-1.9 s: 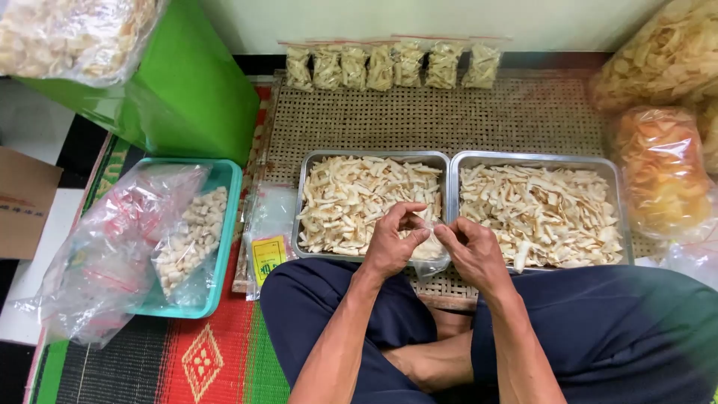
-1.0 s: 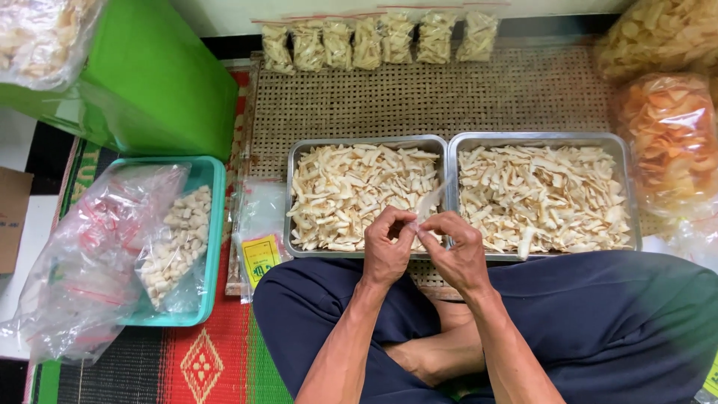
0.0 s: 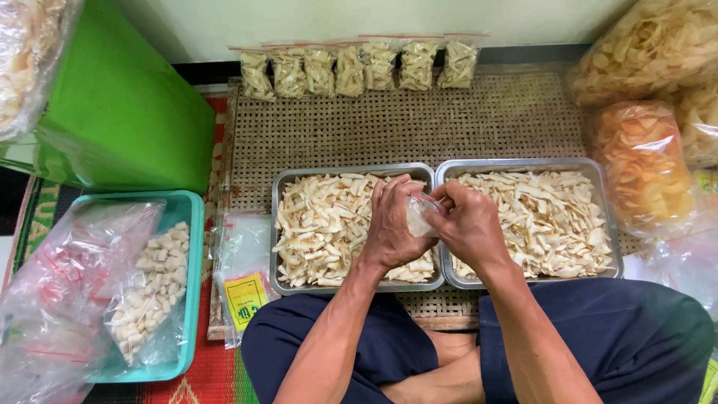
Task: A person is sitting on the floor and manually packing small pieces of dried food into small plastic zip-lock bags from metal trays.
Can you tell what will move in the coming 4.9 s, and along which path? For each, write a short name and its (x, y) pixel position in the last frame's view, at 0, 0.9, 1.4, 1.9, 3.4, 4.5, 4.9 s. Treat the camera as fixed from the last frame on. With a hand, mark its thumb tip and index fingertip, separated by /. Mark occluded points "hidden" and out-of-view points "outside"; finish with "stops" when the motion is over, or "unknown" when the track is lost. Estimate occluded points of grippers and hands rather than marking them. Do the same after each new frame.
small clear zip-lock bag: (420, 215) (418, 220) (415, 230) (376, 205) (391, 212) (394, 212) (395, 217)
pinch of pale dried chips: hidden hidden hidden hidden hidden (435, 210) (409, 211)
left hand: (440, 230)/(422, 188) (429, 235)/(426, 198) (442, 253)/(429, 216) (402, 221)/(380, 192) (409, 224)/(391, 194) (412, 226)/(394, 194) (422, 231)/(402, 197)
right hand: (426, 215)/(432, 204) (415, 235)/(413, 201) (417, 248)/(408, 225) (407, 244)/(404, 235) (420, 230)/(424, 225) (443, 218)/(448, 210) (412, 220)/(417, 213)

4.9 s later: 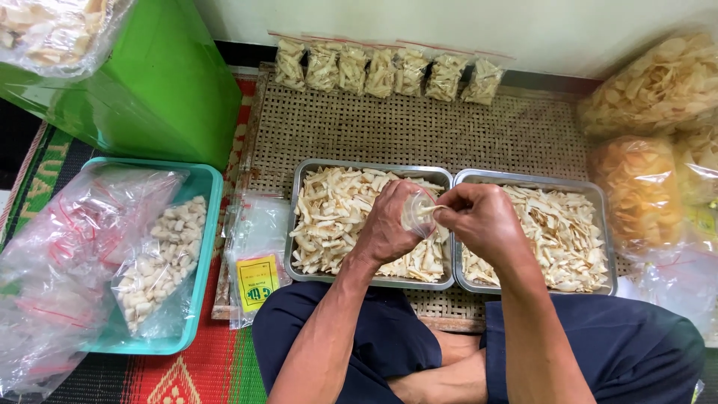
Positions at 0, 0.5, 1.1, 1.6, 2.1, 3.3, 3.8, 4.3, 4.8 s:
small clear zip-lock bag: (417, 213) (414, 203) (389, 186) (394, 188) (409, 199) (416, 203) (412, 201) (395, 190) (392, 190)
left hand: (442, 229)/(425, 195) (441, 221)/(420, 187) (423, 193)/(396, 173) (428, 196)/(400, 174) (438, 217)/(412, 179) (437, 211)/(421, 184) (437, 220)/(414, 183) (429, 205)/(397, 175) (429, 205)/(397, 177)
right hand: (436, 217)/(440, 211) (442, 208)/(447, 208) (390, 265)/(395, 249) (406, 264)/(401, 256) (455, 216)/(465, 209) (432, 201)/(438, 191) (431, 185)/(433, 181) (407, 259)/(407, 236) (404, 244)/(404, 243)

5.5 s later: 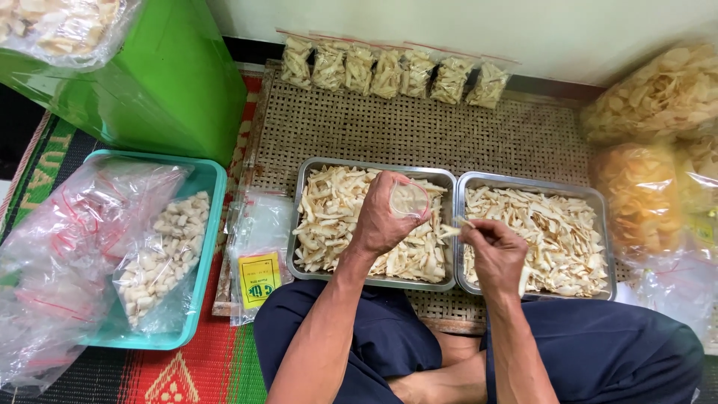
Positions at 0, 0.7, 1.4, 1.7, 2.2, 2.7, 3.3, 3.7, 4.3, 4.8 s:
pinch of pale dried chips: (451, 230) (422, 198) hidden hidden hidden hidden hidden hidden hidden hidden
pinch of pale dried chips: hidden hidden hidden hidden hidden (443, 230) (413, 197) (423, 200) hidden hidden
left hand: (433, 218)/(408, 186) (441, 218)/(421, 190) (433, 207)/(405, 182) (432, 208)/(404, 182) (433, 207)/(404, 182) (435, 218)/(410, 190) (437, 218)/(417, 193) (441, 218)/(419, 193) (437, 223)/(422, 194) (440, 229)/(414, 166)
right hand: (465, 228)/(469, 223) (432, 206)/(424, 204) (393, 273)/(396, 235) (401, 261)/(399, 245) (399, 253)/(399, 248) (454, 225)/(457, 221) (428, 191)/(429, 191) (431, 196)/(431, 196) (417, 218)/(423, 212) (418, 208)/(420, 215)

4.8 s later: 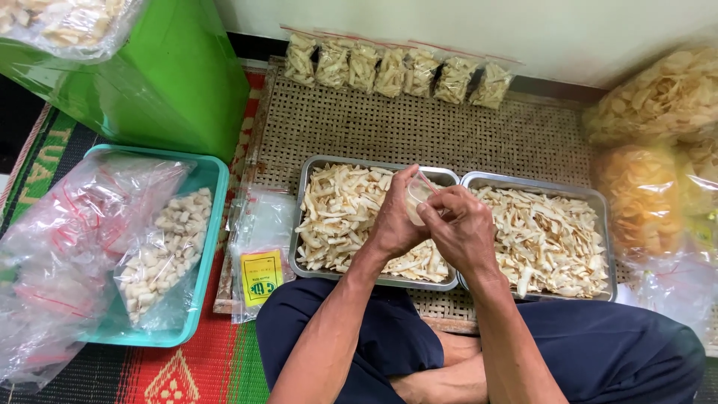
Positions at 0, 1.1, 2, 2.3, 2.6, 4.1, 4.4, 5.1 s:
small clear zip-lock bag: (420, 199) (398, 191) (413, 204) (416, 204) (417, 202) (401, 192) (385, 183) (389, 185)
pinch of pale dried chips: hidden hidden (449, 211) (451, 190) (425, 196) hidden hidden hidden
left hand: (444, 228)/(418, 165) (422, 206)/(399, 175) (429, 217)/(415, 186) (435, 218)/(419, 189) (438, 213)/(420, 190) (425, 203)/(402, 168) (417, 192)/(383, 159) (421, 195)/(394, 170)
right hand: (422, 207)/(424, 214) (404, 256)/(398, 249) (470, 203)/(480, 196) (453, 188)/(454, 186) (431, 202)/(432, 199) (430, 208)/(431, 209) (402, 261)/(401, 235) (419, 250)/(416, 245)

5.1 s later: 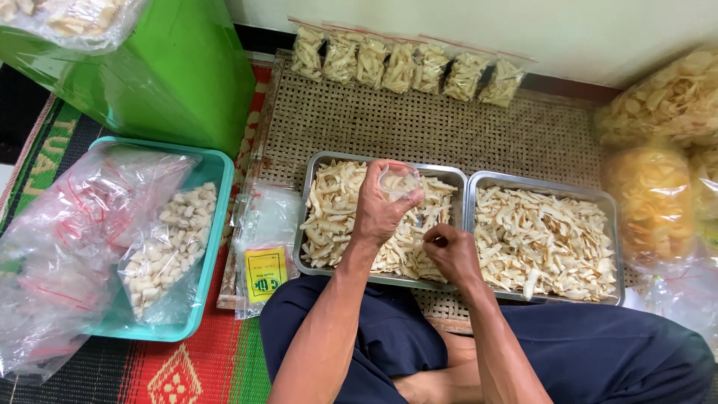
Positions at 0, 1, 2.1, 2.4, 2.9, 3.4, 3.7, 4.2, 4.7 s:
small clear zip-lock bag: (398, 183) (411, 190) (422, 202) (426, 207) (429, 205) (435, 202) (446, 188) stops
pinch of pale dried chips: hidden hidden (471, 207) (435, 205) hidden hidden hidden hidden hidden
left hand: (432, 194)/(404, 168) (439, 203)/(419, 176) (439, 218)/(425, 189) (441, 223)/(433, 194) (445, 219)/(434, 191) (439, 223)/(437, 174) (422, 184)/(418, 162) (420, 183)/(415, 173) (471, 232)/(421, 159)
right hand: (426, 249)/(423, 244) (420, 258)/(412, 235) (467, 216)/(469, 209) (446, 213)/(444, 205) (445, 188)/(446, 184) (458, 195)/(448, 190) (475, 174)/(477, 172) (478, 178)/(478, 181) (448, 198)/(460, 205)

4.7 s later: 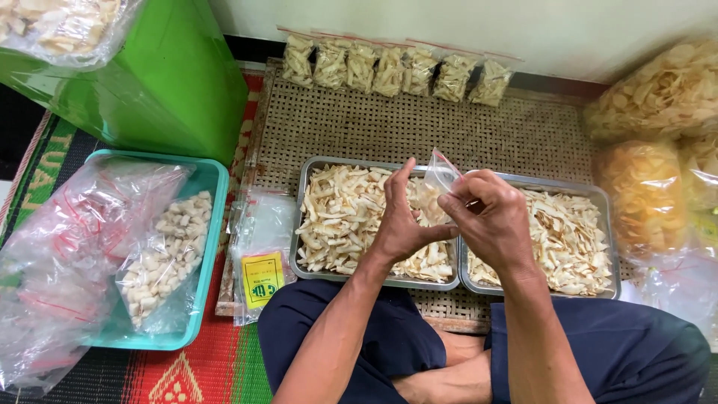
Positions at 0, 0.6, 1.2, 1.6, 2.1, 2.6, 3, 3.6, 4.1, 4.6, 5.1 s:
small clear zip-lock bag: (434, 191) (409, 189) (393, 182) (407, 191) (420, 201) (418, 198) (420, 202) (401, 187) (401, 186) (410, 195) (419, 203)
pinch of pale dried chips: hidden hidden hidden (455, 225) (436, 186) hidden hidden hidden hidden hidden hidden
pinch of pale dried chips: hidden hidden hidden hidden hidden hidden hidden hidden hidden (435, 237) (457, 206)
left hand: (463, 229)/(412, 158) (442, 207)/(416, 176) (430, 195)/(400, 171) (439, 206)/(413, 174) (448, 220)/(426, 186) (439, 213)/(426, 182) (444, 220)/(427, 175) (440, 203)/(415, 177) (434, 202)/(410, 175) (440, 211)/(418, 185) (439, 222)/(423, 193)
right hand: (439, 196)/(451, 203) (447, 195)/(454, 197) (418, 253)/(410, 247) (454, 226)/(461, 220) (436, 189)/(445, 183) (434, 198)/(427, 176) (436, 195)/(431, 190) (407, 264)/(396, 241) (405, 258)/(398, 251) (436, 246)/(437, 235) (463, 211)/(471, 198)

